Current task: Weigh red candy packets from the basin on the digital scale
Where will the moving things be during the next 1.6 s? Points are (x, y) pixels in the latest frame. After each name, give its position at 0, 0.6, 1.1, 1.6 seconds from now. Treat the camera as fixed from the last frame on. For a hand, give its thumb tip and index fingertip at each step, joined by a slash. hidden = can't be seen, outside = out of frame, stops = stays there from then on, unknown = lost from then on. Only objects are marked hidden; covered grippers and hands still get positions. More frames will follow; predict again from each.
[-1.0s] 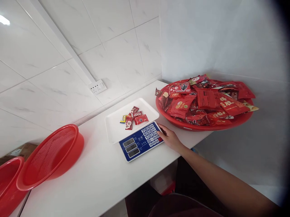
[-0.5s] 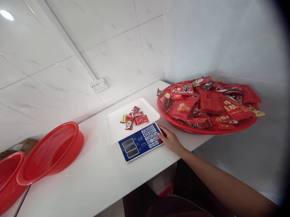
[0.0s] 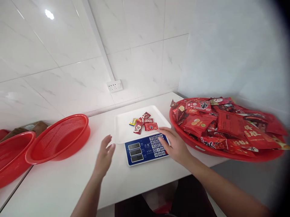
dark red candy packet with white label: (138, 127) (133, 131) hidden hidden
bunch of red and yellow candy packets: (147, 122) (144, 123) (140, 123) (143, 124)
right hand: (161, 138)/(156, 131) (145, 130)/(144, 125) (140, 118)/(140, 115) (164, 151)/(160, 149)

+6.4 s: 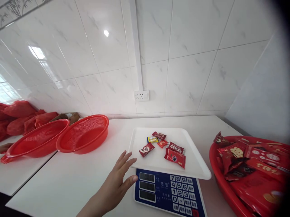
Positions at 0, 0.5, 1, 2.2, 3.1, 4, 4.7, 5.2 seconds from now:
dark red candy packet with white label: (146, 149) (149, 150) (89, 127) (82, 145) (82, 145) hidden hidden hidden
bunch of red and yellow candy packets: (168, 148) (168, 148) (168, 148) (171, 144) (171, 152) hidden hidden (83, 143)
large red cartoon candy packet: hidden hidden hidden hidden hidden hidden (274, 157) (190, 149)
left hand: (135, 176)/(137, 160) (148, 154)/(151, 147) (88, 130)/(92, 126) (165, 142)/(164, 135) (168, 137)/(176, 142) unknown

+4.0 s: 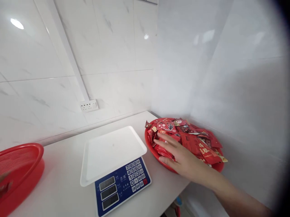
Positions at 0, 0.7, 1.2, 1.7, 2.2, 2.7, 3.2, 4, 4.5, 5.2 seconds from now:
large red cartoon candy packet: hidden (161, 127) (130, 139) (108, 149) stops
small red candy packet: hidden hidden (136, 124) (127, 138) (132, 136) stops
plain red candy packet: hidden hidden hidden hidden (186, 146) (151, 134) (124, 147) (133, 149) (161, 138) hidden
right hand: (160, 156)/(154, 141) (175, 136)/(164, 138) (140, 130)/(132, 128) (134, 143)/(125, 140) (182, 149)/(172, 135) (150, 125)/(148, 124) (122, 154)/(126, 141) (139, 156)/(130, 146) (168, 147)/(159, 137) (156, 136)/(154, 139)

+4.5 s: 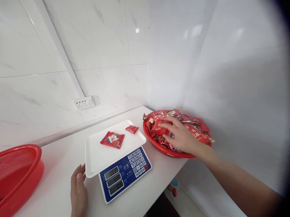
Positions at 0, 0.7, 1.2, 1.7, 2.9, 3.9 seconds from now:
red rectangular candy packet: hidden (150, 125) (121, 141) stops
left hand: (79, 173)/(80, 165) (78, 174)/(81, 168) (76, 174)/(80, 169) (77, 174)/(82, 169) (79, 173)/(84, 171) (78, 173)/(85, 171)
right hand: (166, 134)/(158, 126) (154, 127)/(152, 130) (153, 129)/(147, 131) (155, 127)/(154, 130) (136, 123)/(131, 120) (122, 137)/(124, 128)

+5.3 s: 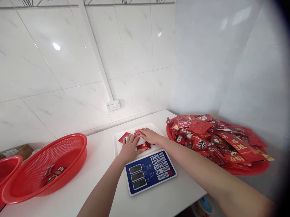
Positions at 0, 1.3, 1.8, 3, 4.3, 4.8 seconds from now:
large red cartoon candy packet: (126, 137) (133, 140) stops
red candy packet with gold print: (144, 146) (144, 146) (144, 146) (144, 146) (153, 174) (169, 209)
left hand: (144, 149)/(139, 138) (134, 144)/(131, 136) (120, 156)/(119, 151) (135, 158)/(135, 153) (150, 182)/(149, 176) outside/(168, 210)
right hand: (139, 135)/(137, 131) (157, 148)/(151, 142) (178, 171)/(174, 163) (174, 171)/(172, 160) (181, 181)/(176, 170) (167, 214)/(164, 210)

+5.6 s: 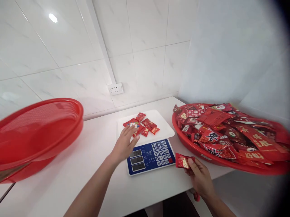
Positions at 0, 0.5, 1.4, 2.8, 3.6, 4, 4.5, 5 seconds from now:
large red cartoon candy packet: (132, 125) (132, 127) (130, 128) (134, 132) stops
red candy packet with gold print: (184, 162) (183, 161) (180, 162) (179, 162) (177, 159) (197, 137) hidden hidden
left hand: (138, 137)/(139, 130) (148, 132)/(144, 122) (154, 127)/(151, 122) (126, 168)/(129, 171) (126, 167)/(129, 172) (128, 167)/(129, 171) (119, 168)/(122, 170) (120, 168)/(123, 170)
right hand: (188, 159)/(186, 166) (187, 157)/(186, 164) (185, 159)/(183, 166) (184, 159)/(184, 167) (184, 160)/(182, 160) (198, 140)/(199, 138) (184, 131)/(185, 134) (165, 148)/(163, 138)

